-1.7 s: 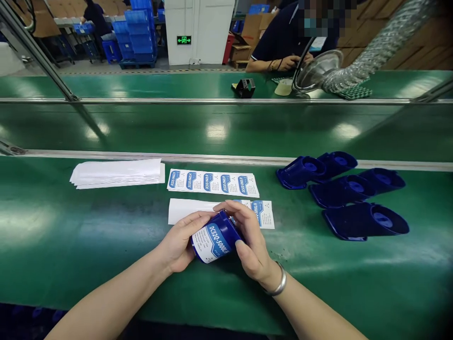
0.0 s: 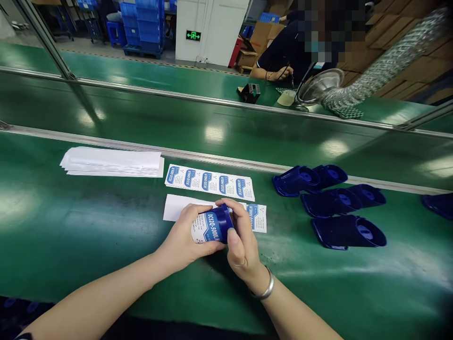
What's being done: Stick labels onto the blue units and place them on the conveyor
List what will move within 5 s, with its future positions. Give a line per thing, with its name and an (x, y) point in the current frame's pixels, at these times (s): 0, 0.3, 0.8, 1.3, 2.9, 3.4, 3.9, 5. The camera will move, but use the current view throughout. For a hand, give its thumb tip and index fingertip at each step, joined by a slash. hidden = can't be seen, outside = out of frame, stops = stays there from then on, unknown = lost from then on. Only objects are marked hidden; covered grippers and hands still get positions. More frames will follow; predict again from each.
blue plastic unit with label: (213, 226) (208, 235) (209, 226) (211, 222) outside outside hidden hidden
blue plastic unit: (295, 181) (295, 181) (295, 181) (295, 181) (295, 181) (295, 181) (295, 181) (292, 171)
blue and white label: (241, 208) (241, 208) (241, 208) (241, 208) (241, 208) (241, 208) (241, 208) (326, 140)
left hand: (225, 245)/(213, 210) (209, 214)/(210, 215) (223, 237)/(212, 213) (223, 238)/(209, 206) outside outside unknown
right hand: (230, 227)/(223, 202) (221, 245)/(217, 213) (224, 232)/(222, 206) (232, 214)/(223, 200) unknown

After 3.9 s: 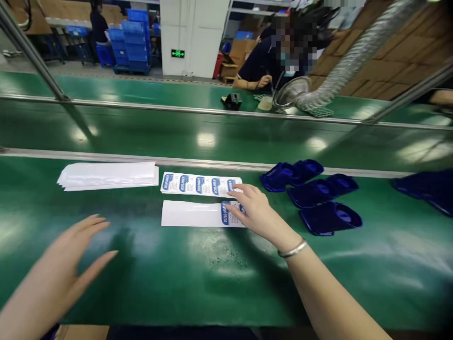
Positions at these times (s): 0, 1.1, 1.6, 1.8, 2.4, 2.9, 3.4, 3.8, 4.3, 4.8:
blue plastic unit: (278, 177) (275, 170) (203, 211) (191, 213) (198, 218) (201, 217) stops
blue and white label: (231, 213) (310, 136) (228, 202) (245, 210) (230, 217) (226, 222) stops
right hand: (227, 205)/(225, 197) (273, 161)/(305, 138) (219, 246)/(240, 213) (241, 210)/(249, 202) (225, 217)/(229, 218) (218, 224)/(225, 224) stops

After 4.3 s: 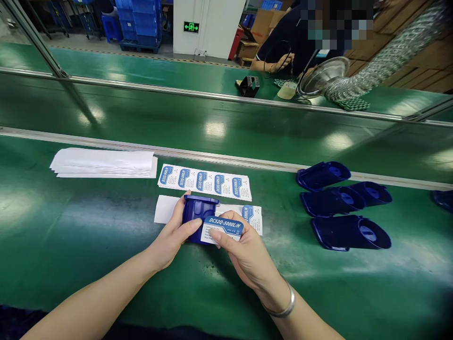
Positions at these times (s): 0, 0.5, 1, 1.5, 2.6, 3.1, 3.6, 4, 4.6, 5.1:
blue plastic unit: (200, 219) (200, 219) (200, 219) (199, 219) (198, 220) (199, 219) (198, 219) (198, 219) (193, 218) (188, 211)
blue and white label: (222, 230) (223, 230) (223, 231) (223, 232) (223, 230) (223, 230) (223, 230) (223, 228) (217, 225) (214, 220)
left hand: (198, 215)/(191, 190) (199, 215)/(191, 190) (199, 215)/(191, 191) (200, 217)/(192, 191) (210, 233)/(191, 188) (208, 233)/(191, 189) (209, 233)/(189, 188) (211, 232)/(188, 188) (206, 224)/(188, 196) (199, 216)/(187, 193)
right hand: (213, 230)/(222, 230) (213, 230)/(222, 230) (213, 230)/(221, 230) (213, 230)/(222, 230) (215, 229)/(221, 228) (215, 229)/(222, 229) (216, 230)/(222, 227) (216, 228)/(221, 224) (215, 222)/(214, 219) (230, 213)/(227, 210)

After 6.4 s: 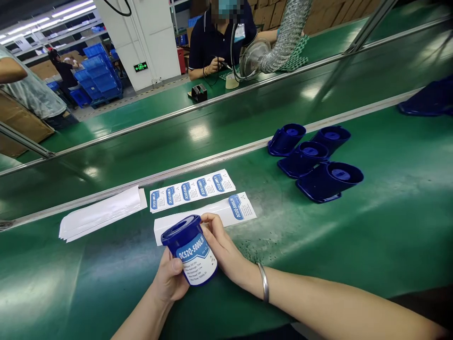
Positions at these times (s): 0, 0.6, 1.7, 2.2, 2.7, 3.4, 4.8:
blue plastic unit: (190, 250) (203, 246) (201, 236) (198, 249) (199, 241) (194, 249) (197, 242)
blue and white label: (196, 260) (202, 251) (197, 240) (192, 255) (195, 245) (189, 253) (193, 245)
left hand: (182, 254)/(192, 224) (190, 229)/(212, 233) (199, 242)/(198, 219) (189, 232)/(197, 224) (212, 257)/(199, 221) (195, 237)/(197, 228) (215, 254)/(195, 225)
right hand: (205, 222)/(201, 222) (208, 218)/(194, 213) (207, 225)/(201, 207) (204, 258)/(192, 225) (209, 235)/(198, 213) (204, 252)/(193, 223) (205, 242)/(196, 218)

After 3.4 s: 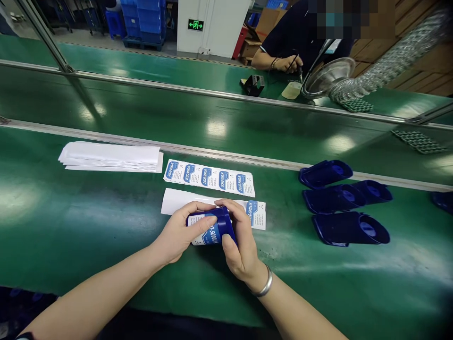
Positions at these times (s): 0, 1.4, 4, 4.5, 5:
blue plastic unit: (211, 228) (212, 223) outside outside hidden
left hand: (216, 217)/(216, 210) (228, 241)/(210, 206) outside outside unknown

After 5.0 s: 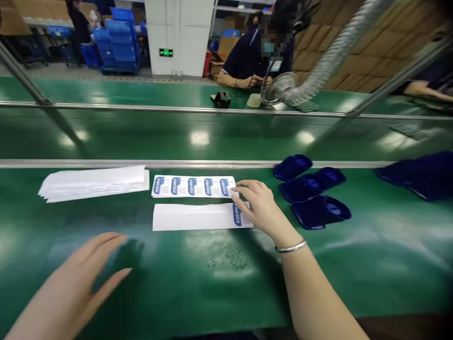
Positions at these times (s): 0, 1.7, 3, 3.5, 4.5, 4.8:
blue plastic unit: (321, 212) (321, 202) (174, 213) (182, 225) (192, 226) (192, 226)
blue and white label: (242, 215) (368, 162) (229, 218) (223, 214) (213, 228) (212, 228)
white label backing strip: (204, 216) hidden (102, 181) stops
right hand: (236, 197)/(231, 190) (316, 192)/(373, 174) (227, 222)/(248, 207) (222, 212)/(220, 208) (206, 229)/(213, 229) (205, 228)/(212, 229)

